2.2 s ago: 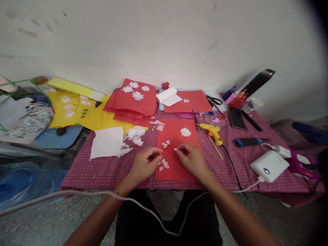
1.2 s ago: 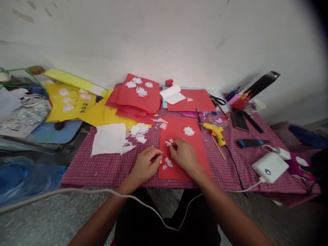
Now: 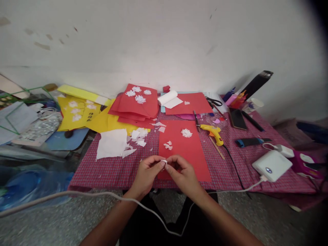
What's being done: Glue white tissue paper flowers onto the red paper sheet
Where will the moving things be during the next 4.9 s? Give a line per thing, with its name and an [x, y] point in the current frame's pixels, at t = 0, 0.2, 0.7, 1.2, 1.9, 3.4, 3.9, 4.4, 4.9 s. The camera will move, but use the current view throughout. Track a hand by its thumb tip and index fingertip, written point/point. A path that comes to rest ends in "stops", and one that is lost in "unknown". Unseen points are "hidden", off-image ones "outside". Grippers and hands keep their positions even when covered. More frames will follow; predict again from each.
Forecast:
small folded white tissue petal: [164, 162] [167, 163] [171, 166] [174, 157] [178, 148] [173, 147] [172, 147] hidden hidden
triangular white tissue petal: [169, 165] [169, 165] [169, 165] [169, 165] [169, 165] [169, 165] [167, 164] [177, 154] [176, 156]
left hand: [165, 163]/[165, 162] [166, 163]/[167, 162] [171, 166]/[170, 164] [173, 171]/[173, 172] [169, 152]/[169, 142] [168, 147]/[169, 142] [165, 143]/[166, 141] [175, 156]/[175, 154] [174, 157]/[174, 157]
right hand: [167, 165]/[166, 164] [170, 164]/[169, 166] [174, 167]/[171, 168] [177, 174]/[171, 172] [180, 149]/[180, 152] [179, 145]/[178, 145] [170, 167]/[170, 168] [178, 154]/[180, 158] [176, 157]/[177, 155]

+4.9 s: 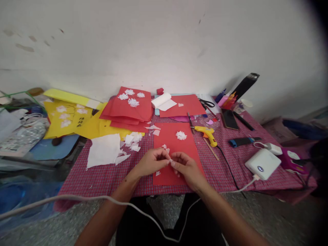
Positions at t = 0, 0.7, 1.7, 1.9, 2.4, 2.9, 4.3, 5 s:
yellow hot glue gun: [207, 133] [207, 133] [207, 133] [208, 132] [215, 128] [202, 134] [184, 141] [183, 142]
triangular white tissue petal: [171, 161] [177, 153] [177, 156] stops
left hand: [169, 162]/[169, 161] [160, 150]/[162, 148] [164, 151]/[166, 142] stops
right hand: [171, 162]/[171, 159] [178, 154]/[178, 156] [186, 150]/[182, 148] [207, 139]/[208, 137] [213, 137]/[213, 137] [198, 142]/[197, 143] [186, 146]/[186, 148] [188, 146]/[186, 146]

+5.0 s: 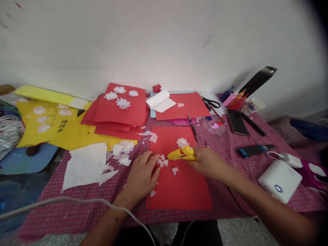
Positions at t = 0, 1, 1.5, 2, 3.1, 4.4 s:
yellow hot glue gun: [183, 154] [219, 136] [208, 135] stops
triangular white tissue petal: [175, 171] [175, 171] [175, 171] [175, 171] [165, 161] [164, 163]
left hand: [158, 167]/[160, 156] [155, 165]/[158, 162] [155, 164]/[158, 161] [155, 165]/[158, 161] [157, 165]/[159, 159] [151, 163]/[155, 158]
right hand: [189, 159]/[187, 159] [209, 142]/[215, 144] [209, 138]/[215, 144] [175, 173]/[179, 165] [169, 156]/[170, 160] [159, 187]/[156, 187]

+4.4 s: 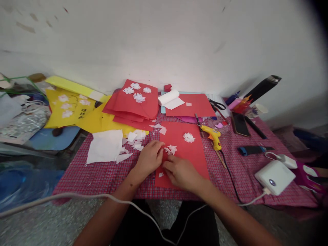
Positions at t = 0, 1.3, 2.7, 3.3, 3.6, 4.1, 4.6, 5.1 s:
small white tissue scrap: hidden [174, 162] [173, 145] stops
left hand: [161, 149]/[165, 146] [171, 163]/[172, 165] [169, 161]/[170, 162] stops
right hand: [167, 169]/[165, 170] [176, 166]/[168, 157] [177, 143]/[175, 147] [176, 142]/[172, 146] [175, 142]/[173, 146] [179, 146]/[176, 147] [180, 146]/[177, 149] [180, 144]/[174, 147]

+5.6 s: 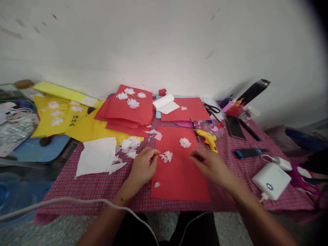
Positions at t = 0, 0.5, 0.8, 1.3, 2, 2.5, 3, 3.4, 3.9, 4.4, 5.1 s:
yellow hot glue gun: [209, 138] [209, 138] [209, 138] [208, 138] [212, 138] [190, 144] [175, 137] [175, 139] [173, 140] [176, 141] [193, 140]
small white tissue scrap: [157, 184] [157, 184] [156, 184] hidden hidden hidden hidden hidden hidden hidden [160, 148]
left hand: [155, 156]/[159, 156] [155, 165]/[158, 165] [158, 188]/[157, 188] [156, 167]/[158, 168] [159, 143]/[159, 145] [158, 147]/[160, 148] stops
right hand: [193, 157]/[193, 160] [192, 187]/[189, 188] [193, 189]/[190, 189] [210, 146]/[213, 147] [211, 148]/[215, 150] [186, 152]/[191, 155] [174, 143]/[181, 145] [173, 145]/[183, 147] [171, 145]/[182, 148] [176, 146]/[186, 149] [188, 147]/[190, 152]

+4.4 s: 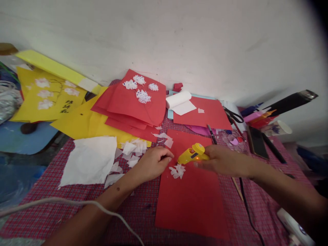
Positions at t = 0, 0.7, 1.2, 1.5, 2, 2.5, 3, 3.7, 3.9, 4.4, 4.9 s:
yellow hot glue gun: [193, 154] [220, 159] [234, 186] [236, 187] [235, 187] [235, 187] [235, 187] [246, 187] [246, 187] [247, 187] [267, 177]
small white tissue scrap: hidden [172, 160] [177, 167] stops
left hand: [170, 157]/[175, 160] [171, 159]/[174, 162] [173, 161]/[175, 164] [175, 161]/[175, 164] [173, 162]/[175, 167] [173, 163]/[175, 168] [169, 157]/[176, 157] [165, 159]/[175, 157] [152, 138]/[157, 135] [155, 142]/[159, 141] [161, 149]/[159, 150]
right hand: [195, 163]/[207, 169] [215, 171]/[214, 175] [224, 190]/[216, 193] [225, 191]/[216, 192] [224, 191]/[216, 193] [224, 191]/[215, 193] [224, 190]/[216, 191] [235, 188]/[227, 189] [236, 188]/[228, 189] [235, 188]/[227, 188] [250, 176]/[245, 183]

